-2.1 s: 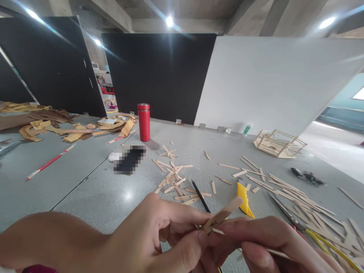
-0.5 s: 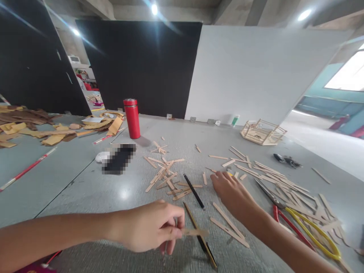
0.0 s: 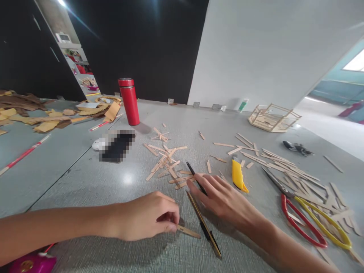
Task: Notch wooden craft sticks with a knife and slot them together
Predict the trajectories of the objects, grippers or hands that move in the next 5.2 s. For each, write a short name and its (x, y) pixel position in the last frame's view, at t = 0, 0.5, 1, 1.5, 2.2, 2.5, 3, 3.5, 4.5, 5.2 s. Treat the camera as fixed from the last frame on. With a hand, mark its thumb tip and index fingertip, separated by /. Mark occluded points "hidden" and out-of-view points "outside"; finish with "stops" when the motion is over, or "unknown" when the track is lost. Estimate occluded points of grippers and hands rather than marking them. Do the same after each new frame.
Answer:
notched wooden craft stick: (185, 230) (176, 232) (183, 219) stops
slim metal craft knife: (205, 225) (222, 224) (234, 212) (212, 204) (206, 204) (205, 202) (208, 205) (206, 202) (215, 211) (211, 211)
left hand: (176, 229)/(176, 232) (175, 214)/(176, 218) outside/(194, 236) outside/(196, 232) (171, 269)/(194, 232) (169, 264)/(195, 231) (170, 265)/(194, 231) (169, 260)/(194, 230) (171, 254)/(192, 237) (174, 254)/(193, 236)
right hand: (203, 192)/(188, 185) (224, 204)/(213, 201) (196, 201)/(200, 212) (187, 196)/(195, 215) (183, 197)/(192, 214) (183, 196)/(190, 213) (183, 197)/(191, 216) (181, 197)/(190, 214) (185, 198)/(195, 219) (184, 199)/(194, 216)

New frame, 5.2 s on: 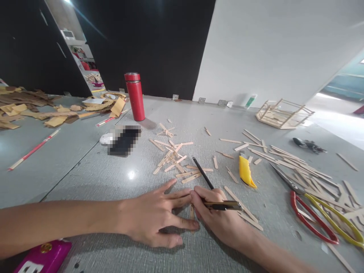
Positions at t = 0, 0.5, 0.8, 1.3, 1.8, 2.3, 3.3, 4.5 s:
slim metal craft knife: (218, 206) (221, 199) (222, 202) (218, 202) (221, 201) (218, 201) (218, 200) (221, 203)
left hand: (182, 245)/(201, 229) (179, 242)/(200, 229) (179, 244)/(201, 230) (181, 244)/(203, 231) (179, 241)/(202, 229) stops
right hand: (191, 193)/(202, 210) (193, 186)/(200, 207) stops

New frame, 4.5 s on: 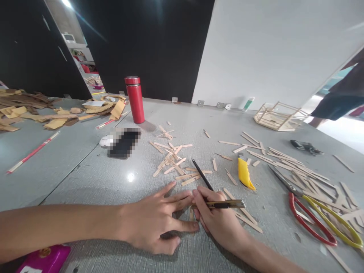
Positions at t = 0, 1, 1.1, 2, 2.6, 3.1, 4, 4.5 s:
slim metal craft knife: (220, 205) (221, 207) (220, 208) (218, 207) (220, 208) (221, 208) (227, 212) (223, 220)
left hand: (179, 242)/(201, 229) (184, 260)/(204, 224) (184, 259)/(204, 225) (183, 252)/(203, 226) (183, 250)/(203, 226) (182, 248)/(204, 226) (178, 240)/(196, 230) (180, 243)/(195, 230)
right hand: (192, 190)/(199, 210) (192, 191)/(199, 211) (192, 192)/(200, 212) (191, 193)/(201, 211) (191, 192)/(199, 212) (191, 191)/(200, 211) (197, 194)/(204, 216) (193, 200)/(205, 217)

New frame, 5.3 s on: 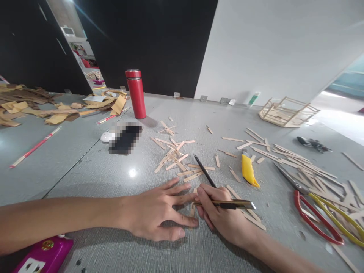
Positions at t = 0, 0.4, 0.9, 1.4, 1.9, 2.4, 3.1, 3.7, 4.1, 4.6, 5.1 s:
slim metal craft knife: (225, 204) (222, 200) (225, 201) (225, 201) (222, 208) (225, 201) (226, 212) (220, 198) (223, 198) (224, 202) (222, 205)

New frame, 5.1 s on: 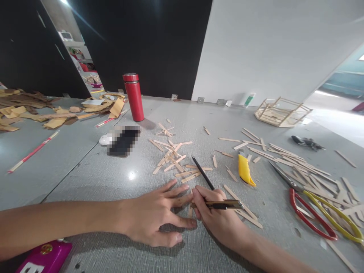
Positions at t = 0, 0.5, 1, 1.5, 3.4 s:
notched wooden craft stick: (191, 211) (190, 211) (190, 212) (186, 220) (207, 212)
slim metal craft knife: (218, 205) (219, 208) (221, 208) (231, 200) (302, 233)
left hand: (178, 242)/(198, 227) (179, 240)/(199, 227) (179, 242)/(199, 227) (176, 207)/(180, 216) (222, 232)/(207, 222)
right hand: (193, 191)/(199, 210) (194, 195)/(199, 212) (192, 191)/(200, 211) (202, 182)/(206, 208) (233, 205)/(242, 236)

